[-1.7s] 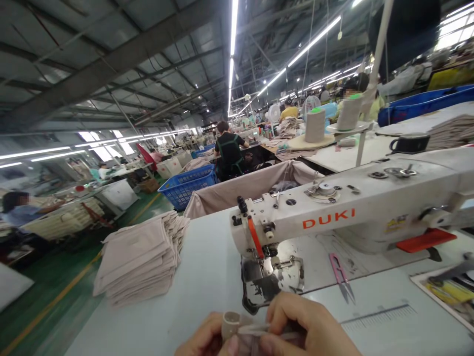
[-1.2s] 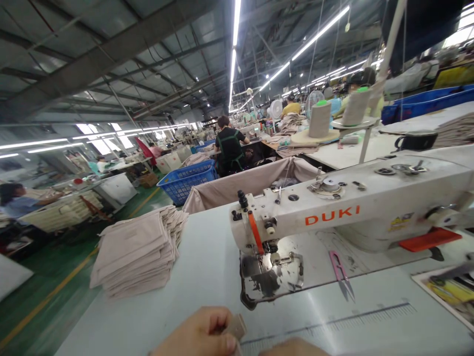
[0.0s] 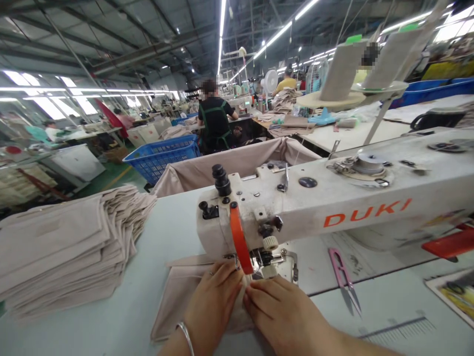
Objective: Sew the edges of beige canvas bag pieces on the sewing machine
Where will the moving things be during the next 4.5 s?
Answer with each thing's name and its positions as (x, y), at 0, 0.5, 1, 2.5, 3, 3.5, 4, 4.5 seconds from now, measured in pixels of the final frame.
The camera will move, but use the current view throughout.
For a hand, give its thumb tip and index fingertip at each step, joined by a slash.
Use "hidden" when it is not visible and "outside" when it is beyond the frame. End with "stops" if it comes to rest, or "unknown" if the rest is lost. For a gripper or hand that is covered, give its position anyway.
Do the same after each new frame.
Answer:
beige canvas bag piece: (199, 299) (198, 300) (197, 300) (200, 280) (196, 272) (197, 249) (195, 247) (222, 318)
left hand: (234, 282)/(248, 279) (235, 280)/(247, 273) (244, 311)/(248, 277) unknown
right hand: (249, 314)/(243, 304) (251, 320)/(243, 303) (276, 320)/(252, 313) (265, 320)/(258, 320) (266, 311)/(247, 305) (264, 295)/(249, 282) (263, 295)/(249, 282) (262, 296)/(250, 289)

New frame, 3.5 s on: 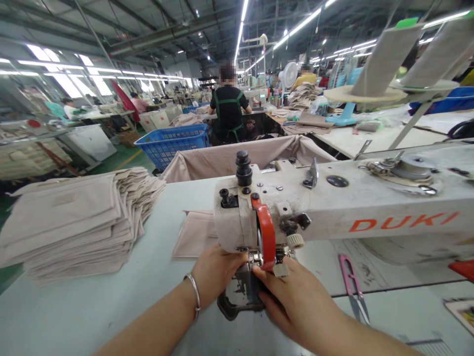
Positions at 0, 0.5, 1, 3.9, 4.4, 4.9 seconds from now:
beige canvas bag piece: (204, 237) (202, 235) (226, 308) hidden hidden (230, 273)

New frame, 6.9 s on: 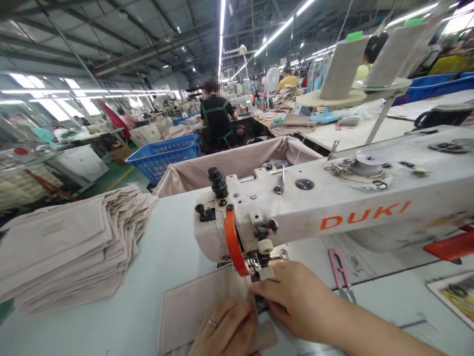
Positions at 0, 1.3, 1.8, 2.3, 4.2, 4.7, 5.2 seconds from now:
beige canvas bag piece: (204, 309) (201, 257) (196, 273) (194, 264) hidden hidden hidden
beige canvas bag piece: (53, 232) (53, 232) (53, 232) (53, 232) (17, 251) outside (181, 321)
left hand: outside/(254, 317) (233, 282)/(241, 277) (245, 284)/(251, 287) (239, 271)/(243, 275) (47, 270)/(59, 255) outside (188, 336)/(197, 293)

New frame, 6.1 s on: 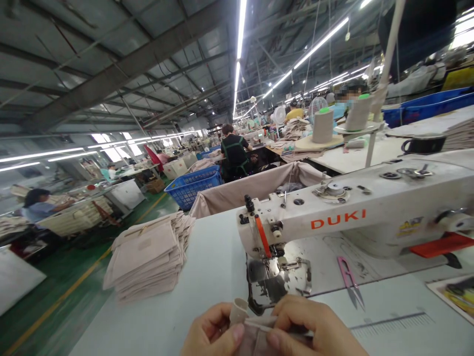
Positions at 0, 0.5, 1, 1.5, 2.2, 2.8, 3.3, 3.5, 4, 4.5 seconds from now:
beige canvas bag piece: (250, 331) (239, 299) (234, 282) (238, 286) (240, 286) (240, 283) (243, 279) (243, 277) (240, 272) (241, 264)

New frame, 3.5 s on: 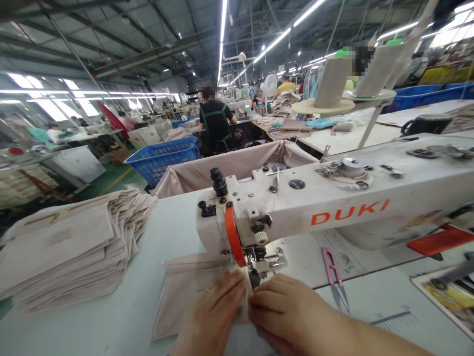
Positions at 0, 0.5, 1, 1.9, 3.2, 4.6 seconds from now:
beige canvas bag piece: (200, 297) (200, 284) (200, 275) (198, 271) (211, 309) (214, 310)
left hand: (230, 303)/(247, 284) (233, 294)/(253, 282) unknown
right hand: (259, 324)/(256, 325) (254, 322)/(243, 313) (260, 318)/(252, 320) (264, 305)/(247, 298) (257, 301)/(241, 290) (261, 320)/(251, 310)

